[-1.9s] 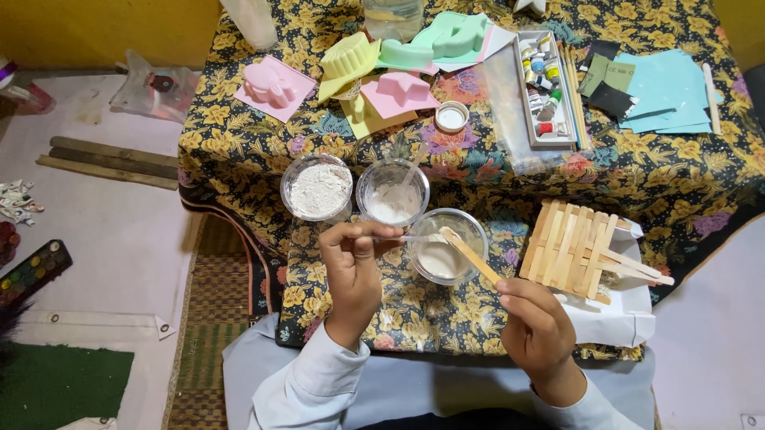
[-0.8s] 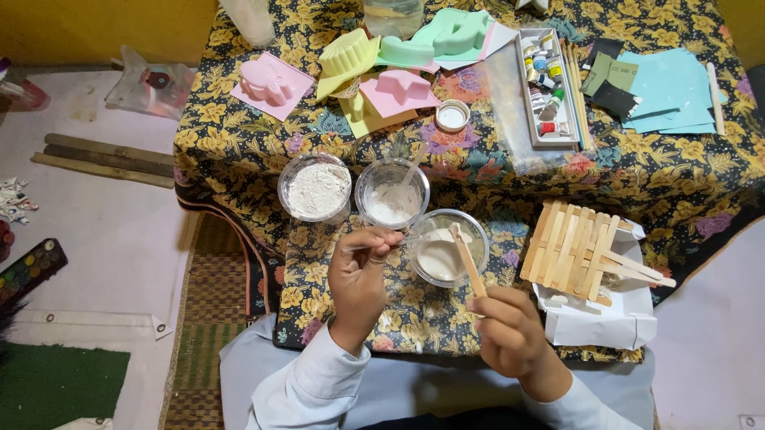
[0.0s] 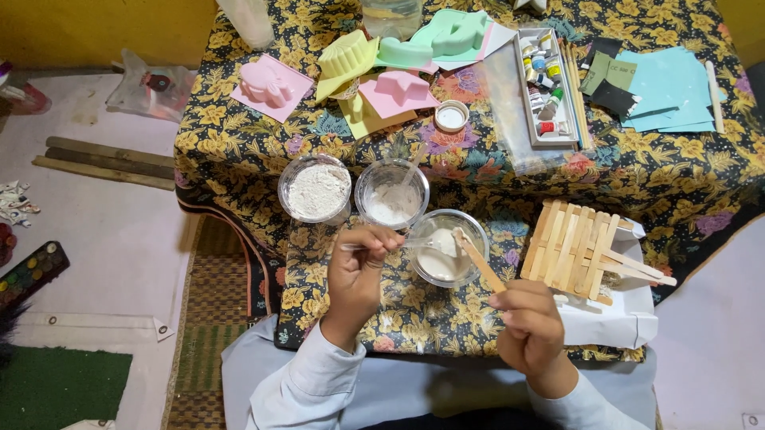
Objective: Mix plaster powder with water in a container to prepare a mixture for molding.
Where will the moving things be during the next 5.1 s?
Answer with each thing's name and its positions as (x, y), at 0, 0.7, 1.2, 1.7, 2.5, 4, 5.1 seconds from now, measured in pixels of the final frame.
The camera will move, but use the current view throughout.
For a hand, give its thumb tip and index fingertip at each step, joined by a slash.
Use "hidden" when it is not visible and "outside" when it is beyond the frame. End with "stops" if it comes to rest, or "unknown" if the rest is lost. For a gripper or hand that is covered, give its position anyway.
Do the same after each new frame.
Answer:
wooden craft stick: (483, 265) (458, 274) (469, 270) (471, 266) (472, 267) (472, 272) (504, 243)
left hand: (382, 245)/(380, 246) (382, 249)/(380, 254) (385, 253)/(382, 259) (379, 252)/(373, 260) (381, 248)/(378, 249) (377, 257)/(374, 260) (375, 220)/(372, 215)
right hand: (519, 309)/(510, 320) (478, 330)/(474, 333) (486, 325)/(483, 329) (484, 320)/(479, 323) (482, 323)/(478, 325) (485, 313)/(478, 315) (591, 249)/(576, 247)

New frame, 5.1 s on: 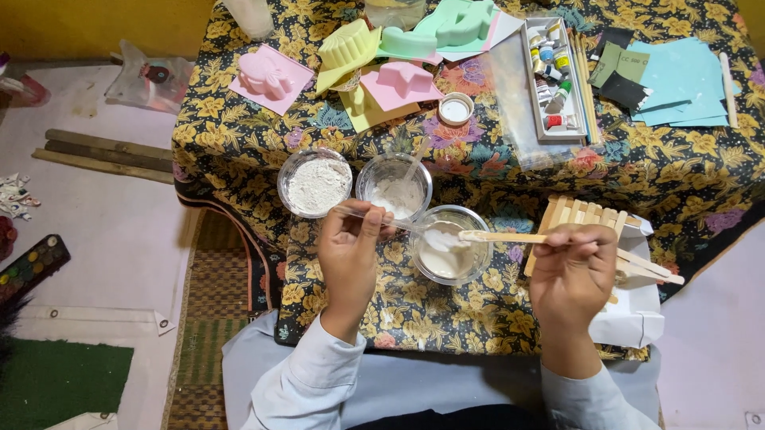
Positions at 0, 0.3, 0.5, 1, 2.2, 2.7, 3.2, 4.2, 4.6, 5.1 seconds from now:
clear plastic cup with white plaster mixture: (448, 248) (448, 248) (448, 248) (448, 248) hidden hidden hidden (484, 267) (478, 274) (485, 274)
wooden craft stick: (507, 238) (500, 236) (504, 242) (500, 245) (489, 255) (475, 250) (468, 245) (495, 257) (480, 256) (493, 259)
clear plastic spoon: (403, 225) (403, 221) (406, 221) (399, 221) (343, 209) hidden hidden hidden hidden hidden
left hand: (376, 213)/(373, 208) (379, 208)/(380, 203) (369, 207)/(369, 204) (362, 208)/(360, 206) (328, 195)/(327, 199) outside unknown
right hand: (596, 244)/(580, 242) (583, 237)/(568, 236) (589, 238)/(572, 237) (585, 251)/(568, 250) (527, 259)/(514, 254) (513, 257)/(505, 254) (502, 256)/(497, 248) (515, 267)/(515, 259) (492, 267)/(490, 261) (498, 254)/(488, 251)

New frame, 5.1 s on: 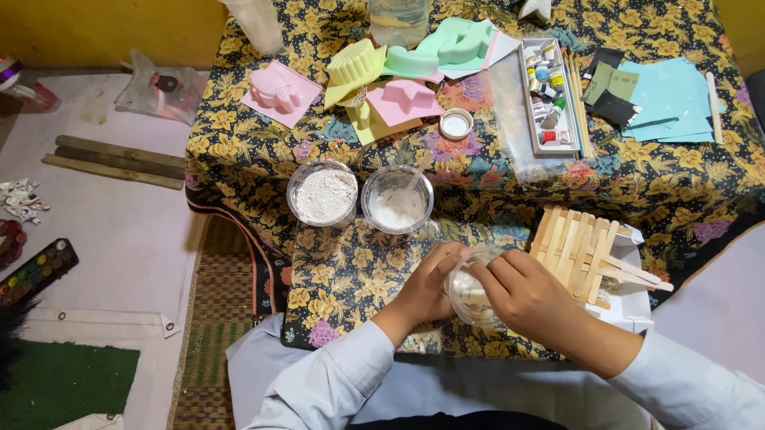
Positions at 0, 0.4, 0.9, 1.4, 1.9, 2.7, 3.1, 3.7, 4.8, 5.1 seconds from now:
clear plastic cup with white plaster mixture: (472, 290) (488, 283) (490, 284) (487, 282) (490, 277) (488, 272) stops
wooden craft stick: (479, 276) (489, 278) (496, 276) (497, 276) (498, 276) (491, 280) hidden hidden hidden hidden
left hand: (478, 295)/(470, 251) (479, 295)/(472, 255) (474, 294)/(475, 253) (475, 290)/(473, 248) (471, 284)/(475, 243) (469, 285)/(473, 240) stops
right hand: (484, 272)/(474, 268) (505, 289)/(499, 282) (531, 287)/(519, 279) (495, 277)/(498, 273) (521, 284)/(517, 286) (508, 286)/(507, 285) (518, 270)/(513, 269) (510, 265)/(506, 263) (497, 271)/(491, 267) (522, 278)/(517, 276)

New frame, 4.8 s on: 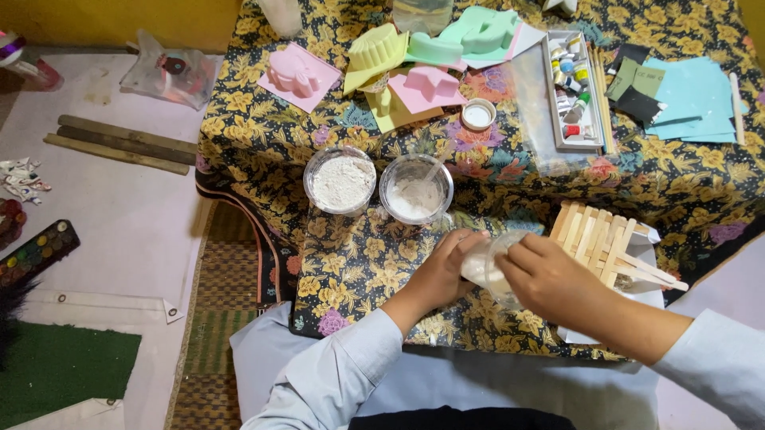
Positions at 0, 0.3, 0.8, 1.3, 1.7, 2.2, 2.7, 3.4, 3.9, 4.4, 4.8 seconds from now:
clear plastic cup with white plaster mixture: (493, 266) (499, 265) (486, 269) (478, 271) (479, 274) (495, 264) (497, 267) (498, 273) (501, 273) (499, 274) (487, 276)
wooden craft stick: hidden hidden hidden (481, 258) (482, 260) (512, 260) (512, 287) (513, 301) (532, 275) (511, 282) (483, 268)
right hand: (507, 269)/(501, 265) (531, 277)/(526, 275) (518, 273)/(513, 269) (505, 276)/(500, 273) (508, 280)/(503, 277) (544, 283)/(531, 279) (549, 304)/(539, 301) (545, 321)/(539, 313) (551, 298)/(551, 287) (545, 296)/(527, 287) (507, 290)/(500, 286)

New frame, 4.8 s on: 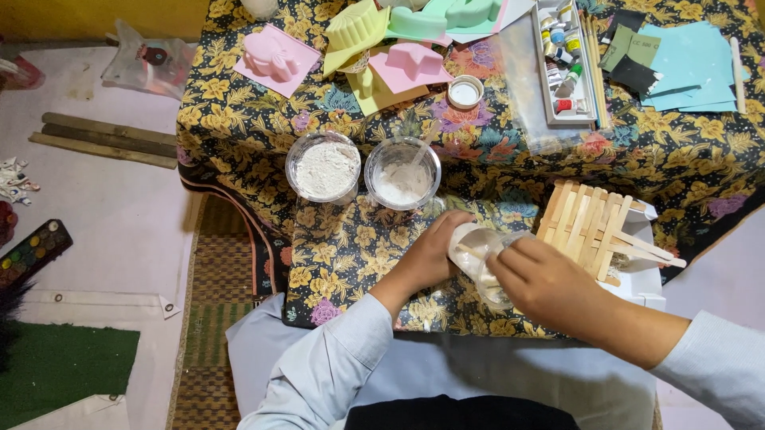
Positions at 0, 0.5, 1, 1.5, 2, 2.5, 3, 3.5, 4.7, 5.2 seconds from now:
wooden craft stick: (477, 252) (480, 243) (471, 255) (469, 261) (485, 290) (487, 279) (473, 248) (468, 258) (480, 240) (462, 239)
right hand: (502, 274)/(494, 270) (501, 266)/(498, 259) (491, 275)/(487, 270) (492, 279)/(487, 275) (507, 316)/(505, 304) (509, 302)/(508, 293) (489, 261)/(490, 261) (494, 273)/(489, 270) (498, 258)/(493, 257) (487, 260)/(474, 260)

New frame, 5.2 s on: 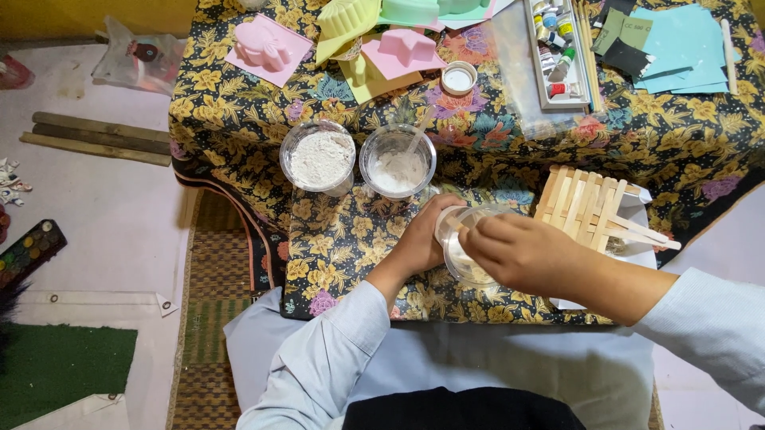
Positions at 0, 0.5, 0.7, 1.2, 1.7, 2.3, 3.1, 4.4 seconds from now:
clear plastic cup with white plaster mixture: (464, 244) (480, 240) (480, 242) (473, 243) (462, 241) (458, 232) (458, 229) (464, 227)
wooden craft stick: (458, 225) (492, 246) (493, 236) (473, 226) (471, 222) (461, 210) hidden (460, 232)
left hand: (472, 252)/(464, 204) (470, 245)/(461, 199) (470, 244)/(461, 199) (470, 248)/(461, 201) (468, 244)/(460, 198) (473, 240)/(466, 197) (468, 226)/(467, 192) (471, 253)/(461, 201)
right hand: (483, 245)/(470, 245) (522, 248)/(519, 244) (526, 246)/(532, 240) (503, 245)/(495, 244) (491, 250)/(485, 244) (484, 227)/(480, 224) (475, 228)/(467, 231) (490, 223)/(479, 223)

